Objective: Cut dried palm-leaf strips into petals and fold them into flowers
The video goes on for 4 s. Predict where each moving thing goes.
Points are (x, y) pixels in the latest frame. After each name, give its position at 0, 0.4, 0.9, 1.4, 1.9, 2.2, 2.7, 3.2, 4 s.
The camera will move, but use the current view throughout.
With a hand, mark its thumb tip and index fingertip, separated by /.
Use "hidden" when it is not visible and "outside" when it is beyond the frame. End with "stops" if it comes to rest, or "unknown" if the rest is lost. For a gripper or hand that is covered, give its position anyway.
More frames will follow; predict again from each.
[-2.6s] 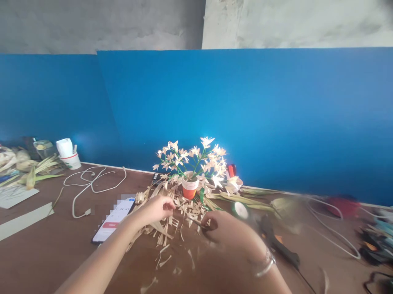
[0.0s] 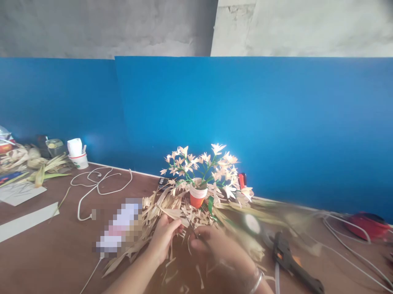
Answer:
dark metal scissors: (195, 235) (194, 238) (193, 242) (193, 243) (193, 243) (193, 243) (192, 246) stops
right hand: (193, 244)/(195, 248) (189, 250)/(190, 254) (187, 254)/(189, 258) (185, 255)/(191, 262) (183, 255)/(195, 266) (185, 257)/(194, 265) (186, 261)/(197, 271) (187, 260)/(197, 274) (186, 263)/(198, 276)

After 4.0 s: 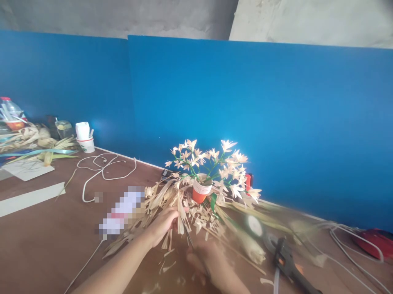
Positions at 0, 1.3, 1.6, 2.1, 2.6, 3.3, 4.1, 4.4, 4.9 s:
left hand: (181, 214)/(188, 211) (180, 210)/(180, 212) (182, 212)/(181, 215) (182, 212)/(182, 213) (181, 211)/(181, 208) stops
right hand: (184, 256)/(195, 270) (192, 265)/(193, 274) (191, 263)/(191, 273) (194, 263)/(195, 276) (195, 262)/(202, 274) (195, 259)/(198, 272) (192, 254)/(198, 269) stops

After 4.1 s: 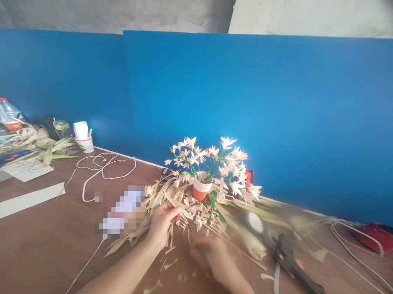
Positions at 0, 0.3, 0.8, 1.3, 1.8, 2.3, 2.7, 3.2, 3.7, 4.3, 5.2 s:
dark metal scissors: (193, 237) (193, 237) (193, 237) (196, 237) (196, 238) (195, 239) (195, 240) (195, 240) (196, 241) (196, 241) (207, 227)
dried palm-leaf strip: (177, 207) (177, 207) (177, 207) (180, 204) (181, 205) (181, 206) (183, 207) (184, 209) (183, 209) (184, 209) (189, 217)
left hand: (183, 208)/(180, 208) (182, 208)/(181, 207) (181, 207)/(179, 206) (181, 207)/(181, 205) (182, 209)/(181, 207) (182, 210)/(180, 208) (185, 212)/(182, 210) (185, 213)/(183, 211) (184, 213)/(183, 212) (184, 213)/(182, 212) (192, 216)/(189, 223)
right hand: (193, 251)/(199, 266) (192, 250)/(199, 265) (192, 252)/(199, 267) (196, 255)/(195, 262) (197, 256)/(196, 265) (198, 259)/(198, 271) (197, 259)/(198, 270) (200, 260)/(199, 270) (201, 260)/(200, 271) (200, 260)/(199, 271) (192, 236)/(198, 237)

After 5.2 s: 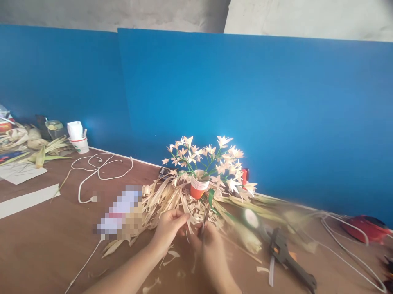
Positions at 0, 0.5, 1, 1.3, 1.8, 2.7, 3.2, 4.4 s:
dark metal scissors: (204, 225) (211, 221) (203, 231) (202, 233) (214, 221) (207, 229) (199, 226) (213, 219)
dried palm-leaf strip: (187, 215) (187, 222) (189, 225) (189, 223) (199, 223) (192, 220) (173, 203) (192, 226)
left hand: (190, 214)/(187, 221) (194, 224)/(190, 223) (195, 230)/(192, 225) (195, 232)/(190, 219) (200, 241)/(198, 226) (194, 229)/(190, 227) (177, 207)/(177, 208) (196, 232)/(196, 233)
right hand: (190, 234)/(196, 234) (197, 229)/(202, 224) (191, 234)/(194, 225) (188, 242)/(195, 223) (199, 229)/(203, 222) (193, 234)/(198, 227) (192, 235)/(194, 238) (200, 228)/(205, 221)

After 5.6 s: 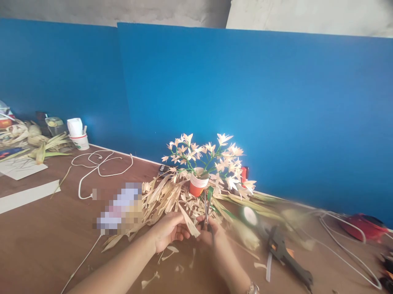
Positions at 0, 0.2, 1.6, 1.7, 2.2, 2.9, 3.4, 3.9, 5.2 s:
dark metal scissors: (206, 218) (207, 218) (191, 228) (191, 228) (191, 230) (190, 236) (193, 233) (192, 227) (192, 227)
dried palm-leaf strip: (189, 222) (190, 223) (179, 208) (180, 209) (183, 211) (174, 200) (157, 188) (184, 211) (185, 211)
left hand: (190, 219)/(192, 225) (188, 223)/(191, 225) (184, 208)/(182, 215) (185, 211)/(184, 218) (186, 215)/(184, 218) (180, 201)/(179, 203) (159, 188)/(159, 191) (187, 211)/(187, 216) (189, 214)/(187, 217)
right hand: (196, 231)/(197, 221) (197, 230)/(199, 221) (184, 239)/(184, 245) (184, 237)/(186, 250) (184, 238)/(189, 250) (187, 242)/(185, 249) (184, 237)/(185, 238) (182, 239)/(183, 240) (184, 236)/(187, 245)

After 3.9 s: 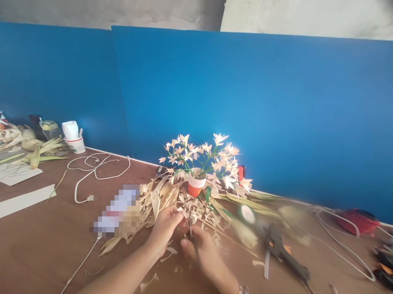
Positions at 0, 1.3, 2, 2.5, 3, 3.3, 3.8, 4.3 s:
right hand: (180, 240)/(182, 241) (182, 236)/(185, 246) (182, 239)/(187, 248) (182, 239)/(187, 251) (182, 239)/(188, 250) (182, 238)/(189, 248) (183, 241)/(185, 242) (183, 239)/(187, 248)

